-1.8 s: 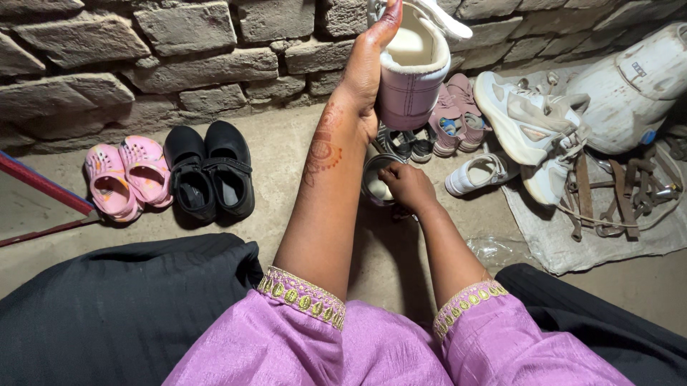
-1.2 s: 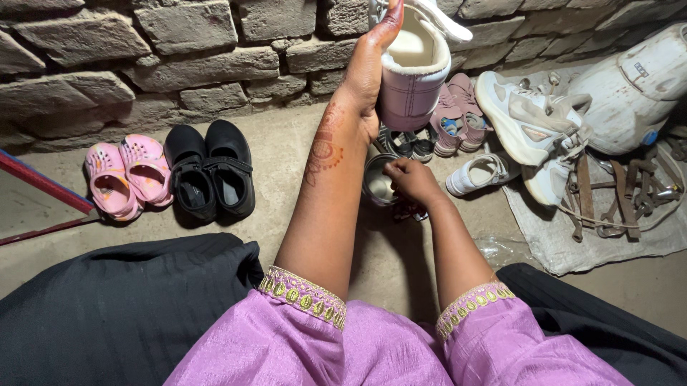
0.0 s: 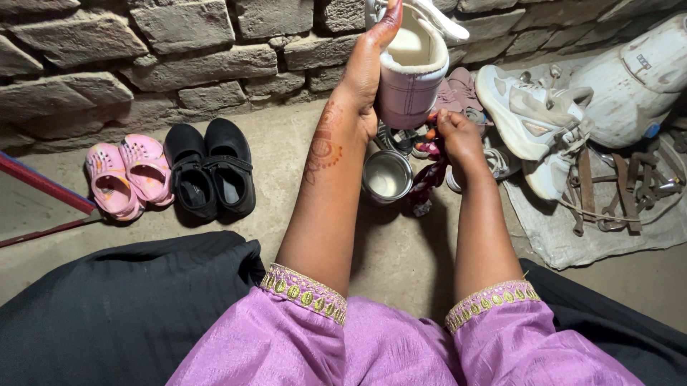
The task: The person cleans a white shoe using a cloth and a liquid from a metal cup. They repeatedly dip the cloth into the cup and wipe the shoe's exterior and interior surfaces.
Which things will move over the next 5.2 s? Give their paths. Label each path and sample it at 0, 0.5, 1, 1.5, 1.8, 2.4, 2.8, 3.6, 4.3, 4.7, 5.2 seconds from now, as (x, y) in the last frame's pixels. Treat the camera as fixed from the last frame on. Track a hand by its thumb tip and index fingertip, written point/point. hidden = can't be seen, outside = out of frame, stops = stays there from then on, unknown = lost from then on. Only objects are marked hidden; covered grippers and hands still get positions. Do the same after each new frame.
white strap shoe: (411, 59) (411, 61) (413, 63) (431, 68) (432, 68) (440, 67) (439, 65) (453, 75) (431, 58) (423, 56) (429, 70)
maroon patterned cloth: (429, 172) (433, 163) (439, 148) (446, 141) (435, 146) (418, 157) (431, 151) (476, 125) (438, 147) (434, 144) (456, 137)
left hand: (393, 6)/(422, 24) (396, 8)/(425, 28) (397, 5)/(428, 25) (421, 15)/(462, 40) (421, 17)/(456, 43) (431, 14)/(465, 36) (415, 22)/(448, 37) (423, 41)/(434, 74) (397, 44)/(419, 50) (386, 52)/(409, 52) (382, 70)/(405, 69)
right hand: (441, 112)/(431, 122) (451, 98)/(436, 109) (479, 70)/(458, 80) (503, 45)/(478, 54) (504, 35)/(473, 40) (519, 33)/(479, 27) (488, 33)/(487, 19) (529, 20)/(529, 27) (479, 25)/(484, 10) (468, 32)/(476, 15) (501, 24)/(515, 7)

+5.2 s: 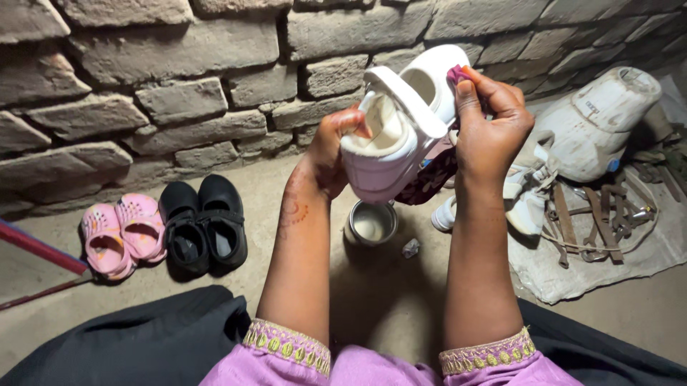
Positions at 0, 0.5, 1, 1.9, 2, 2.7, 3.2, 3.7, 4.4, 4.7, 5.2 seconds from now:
white strap shoe: (403, 121) (401, 130) (381, 108) (379, 115) (379, 117) (379, 116) (396, 130) (392, 126) (368, 107) (364, 104) (348, 92)
maroon patterned cloth: (432, 178) (445, 173) (415, 173) (426, 168) (431, 166) (416, 171) (466, 165) (441, 162) (407, 178) (393, 183) (379, 194)
left hand: (361, 123)/(382, 121) (353, 133)/(375, 124) (338, 116)/(363, 110) (340, 125)/(361, 123) (339, 126)/(359, 125) (340, 125)/(363, 115) (346, 131)/(373, 122) (338, 127)/(363, 127) (335, 117)/(365, 120) (325, 109)/(355, 107) (310, 102)/(339, 95)
right hand: (460, 83)/(471, 69) (488, 71)/(493, 60) (433, 84)/(442, 67) (462, 67)/(472, 52) (473, 58)/(480, 47) (424, 88)/(429, 64) (495, 48)/(498, 36) (497, 57)/(495, 49) (416, 87)/(423, 71) (394, 99)/(401, 79) (368, 137)/(355, 118)

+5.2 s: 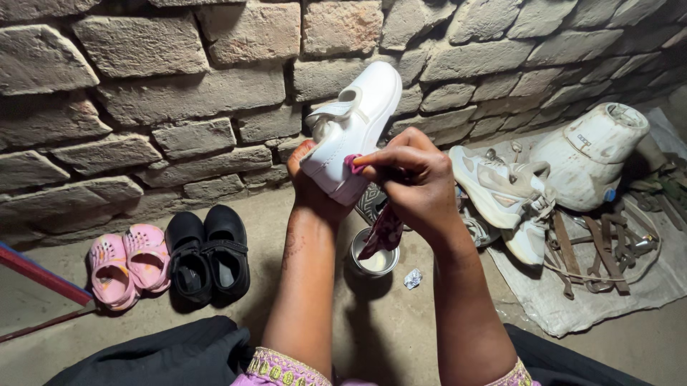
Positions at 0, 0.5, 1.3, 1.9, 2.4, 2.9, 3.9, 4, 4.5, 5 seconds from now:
white strap shoe: (352, 131) (371, 136) (364, 135) (379, 137) (371, 133) (360, 142) (374, 155) (372, 155) (348, 146) (367, 146)
maroon patterned cloth: (383, 227) (405, 214) (408, 213) (409, 209) (373, 236) (397, 224) (390, 222) (391, 221) (376, 226) (395, 214)
left hand: (317, 139)/(344, 133) (334, 142)/(355, 138) (324, 138)/(352, 133) (341, 144)/(363, 147) (335, 140)/(352, 143) (325, 132)/(355, 126) (346, 138)/(372, 131) (344, 140)/(370, 135) (314, 135)/(343, 125) (322, 134)/(361, 129)
right hand: (372, 174)/(360, 158) (401, 138)/(399, 125) (403, 144)/(402, 131) (418, 125)/(424, 115) (375, 163)/(362, 138) (382, 166)/(373, 159) (395, 145)/(391, 131) (401, 139)/(397, 125) (371, 171)/(362, 162) (401, 147)/(399, 142)

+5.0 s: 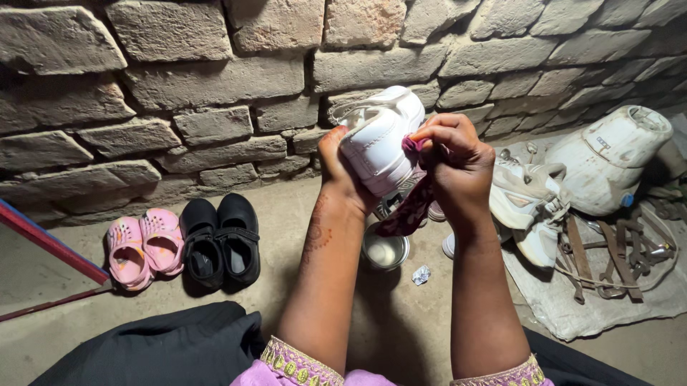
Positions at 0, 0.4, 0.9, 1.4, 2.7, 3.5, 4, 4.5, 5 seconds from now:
white strap shoe: (381, 139) (358, 139) (365, 130) (398, 131) (403, 147) (388, 140) (408, 143) (410, 136) (418, 130)
maroon patterned cloth: (409, 208) (395, 223) (395, 220) (418, 206) (413, 222) (396, 224) (425, 218) (422, 217) (435, 211)
left hand: (336, 127)/(376, 123) (321, 130)/(358, 116) (332, 122)/(370, 112) (357, 128)/(392, 124) (377, 129)/(408, 128) (357, 123)/(395, 121) (370, 132)/(407, 129) (371, 129)/(405, 128) (378, 124)/(411, 129)
right hand: (417, 140)/(415, 136) (379, 179)/(377, 167) (388, 150)/(387, 134) (439, 115)/(444, 105) (433, 125)/(433, 117) (396, 147)/(395, 130) (443, 120)/(448, 116) (454, 112)/(457, 108) (462, 112)/(465, 103)

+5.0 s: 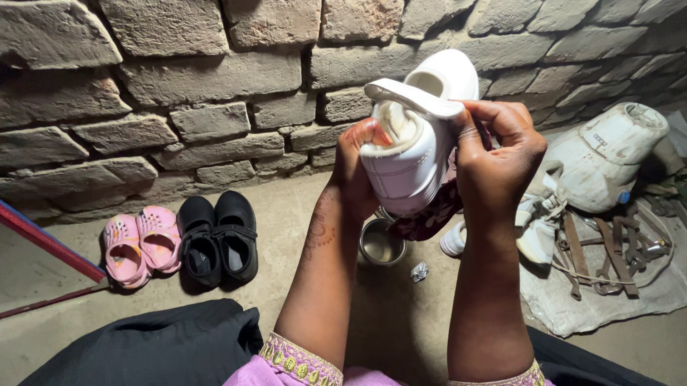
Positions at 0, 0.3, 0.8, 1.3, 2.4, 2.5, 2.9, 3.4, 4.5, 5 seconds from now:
white strap shoe: (414, 131) (430, 153) (438, 161) (409, 146) (442, 163) (437, 157) (429, 142) (400, 126) (362, 135) (382, 138)
maroon patterned cloth: (432, 211) (456, 205) (465, 213) (442, 217) (470, 208) (466, 206) (457, 195) (424, 201) (384, 226) (398, 221)
left hand: (375, 125)/(408, 130) (395, 148)/(420, 130) (400, 152)/(426, 129) (374, 139)/(402, 126) (385, 162)/(425, 142) (393, 151)/(405, 152) (376, 140)/(407, 140) (366, 134)/(397, 128) (326, 121)/(364, 111) (345, 122)/(380, 113)
right hand: (458, 112)/(461, 104) (469, 112)/(477, 103) (503, 106)/(513, 99) (450, 131)/(456, 115) (558, 93)/(542, 93) (553, 97)/(539, 92) (532, 95)/(522, 95) (463, 103)/(465, 97) (384, 140)/(389, 131) (417, 125)/(418, 121)

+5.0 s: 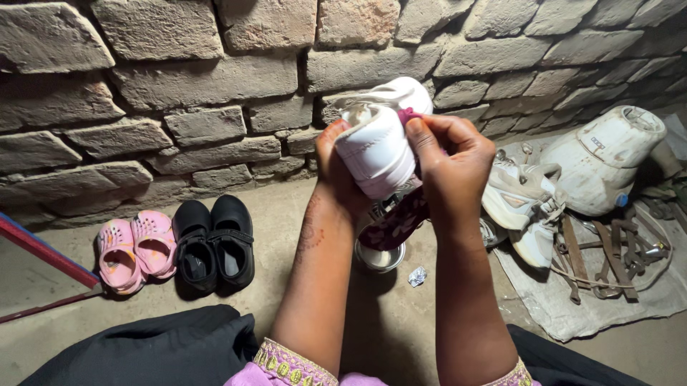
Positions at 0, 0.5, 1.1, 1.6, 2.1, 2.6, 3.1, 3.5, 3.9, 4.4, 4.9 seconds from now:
white strap shoe: (379, 137) (405, 147) (365, 136) (375, 135) (418, 143) (400, 141) (406, 144) (420, 152) stops
maroon patterned cloth: (395, 221) (422, 216) (395, 224) (395, 218) (432, 214) (414, 218) (423, 218) (446, 211) (444, 213) (436, 219) (446, 213)
left hand: (342, 121)/(377, 113) (375, 127)/(411, 125) (330, 120)/(366, 114) (340, 119)/(377, 112) (388, 118)/(427, 121) (373, 121)/(404, 118) (375, 123)/(410, 124) (392, 136)/(414, 130) (394, 137)/(411, 127) (393, 133)/(422, 131) (397, 138)/(412, 131)
right hand: (414, 124)/(414, 121) (449, 114)/(452, 111) (392, 134)/(393, 130) (410, 125)/(408, 124) (469, 105)/(472, 104) (441, 113)/(442, 110) (447, 114)/(449, 111) (472, 108)/(474, 107) (466, 109)/(469, 109) (453, 117)/(455, 116) (464, 112)/(467, 109)

